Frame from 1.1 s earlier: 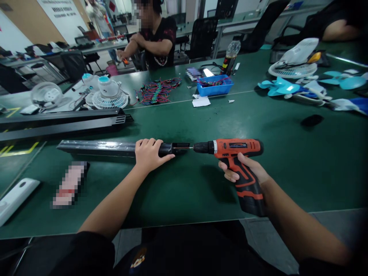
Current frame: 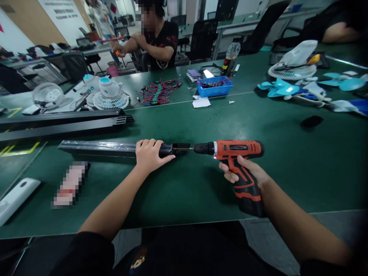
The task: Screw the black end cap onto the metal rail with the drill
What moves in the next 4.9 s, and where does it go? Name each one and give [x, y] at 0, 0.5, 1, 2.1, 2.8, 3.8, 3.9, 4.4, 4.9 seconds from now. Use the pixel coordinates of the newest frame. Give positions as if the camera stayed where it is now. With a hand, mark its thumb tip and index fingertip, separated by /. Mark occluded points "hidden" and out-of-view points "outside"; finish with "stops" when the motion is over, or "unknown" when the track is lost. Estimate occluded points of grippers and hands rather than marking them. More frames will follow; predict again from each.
right hand: [237, 157]/[221, 157] [235, 158]/[222, 161] [234, 157]/[220, 155] [230, 159]/[222, 162] [229, 159]/[221, 165] [226, 155]/[218, 166] [225, 156]/[216, 165] [226, 157]/[216, 167] [223, 157]/[219, 168]

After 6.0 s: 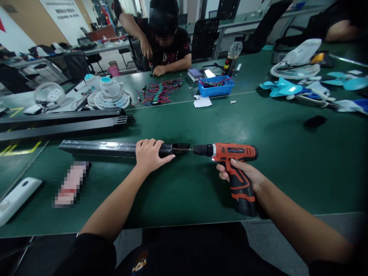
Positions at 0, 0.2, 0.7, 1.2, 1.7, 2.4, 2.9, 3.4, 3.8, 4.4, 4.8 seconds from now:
left hand: [174, 154]/[163, 146] [173, 154]/[163, 146] [173, 154]/[163, 146] [174, 155]/[163, 145] [172, 155]/[164, 142] [169, 155]/[161, 144] [172, 155]/[164, 143] [175, 154]/[166, 145] [179, 154]/[168, 144] [177, 152]/[178, 141] [177, 151]/[177, 142]

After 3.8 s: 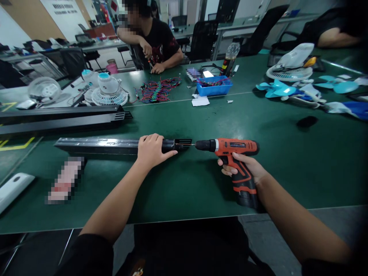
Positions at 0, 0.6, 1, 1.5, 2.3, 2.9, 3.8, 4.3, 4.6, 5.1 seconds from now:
left hand: [177, 151]/[165, 142] [175, 148]/[175, 138] [175, 148]/[175, 139] [176, 149]/[174, 139] [175, 150]/[169, 138] [175, 149]/[167, 141] stops

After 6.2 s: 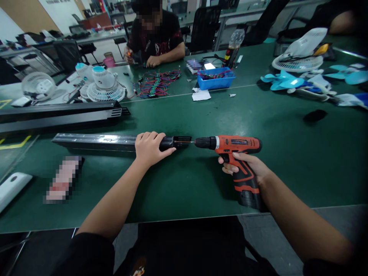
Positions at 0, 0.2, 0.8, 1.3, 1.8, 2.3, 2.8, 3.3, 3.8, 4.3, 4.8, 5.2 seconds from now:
right hand: [230, 154]/[223, 159] [230, 155]/[220, 156] [237, 149]/[222, 151] [234, 153]/[223, 156] [229, 156]/[222, 156] [231, 155]/[224, 157] [231, 155]/[224, 157] [231, 155]/[224, 157] [231, 155]/[225, 157] [231, 154]/[223, 155] stops

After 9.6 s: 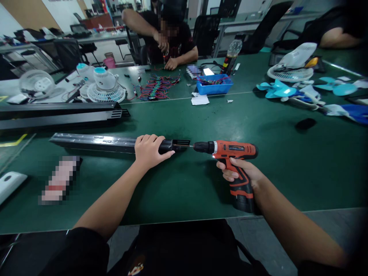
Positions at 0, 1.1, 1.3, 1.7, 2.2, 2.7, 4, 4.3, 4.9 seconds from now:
right hand: [228, 160]/[224, 163] [225, 159]/[215, 160] [227, 160]/[216, 161] [227, 161]/[222, 162] [230, 161]/[222, 161] [228, 162]/[224, 162] [228, 159]/[221, 161] stops

